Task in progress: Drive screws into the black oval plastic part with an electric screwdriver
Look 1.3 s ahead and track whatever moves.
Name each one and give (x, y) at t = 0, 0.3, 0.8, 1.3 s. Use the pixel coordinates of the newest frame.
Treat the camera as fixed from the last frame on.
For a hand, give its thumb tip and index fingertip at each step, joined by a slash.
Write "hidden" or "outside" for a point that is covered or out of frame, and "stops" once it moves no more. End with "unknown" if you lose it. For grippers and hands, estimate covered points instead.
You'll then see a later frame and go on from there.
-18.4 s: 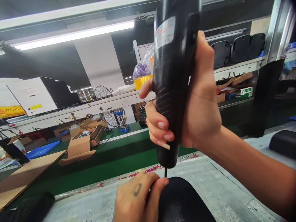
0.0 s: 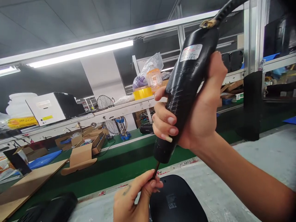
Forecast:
black electric screwdriver: (185, 89) (187, 90) (166, 105) (152, 116)
left hand: (154, 181)/(157, 173) (154, 180)/(157, 172) (153, 181)/(158, 174) (160, 180)/(163, 177)
right hand: (229, 43)/(161, 99) (223, 51)/(163, 101) (179, 66)/(151, 117) (160, 84)/(146, 127)

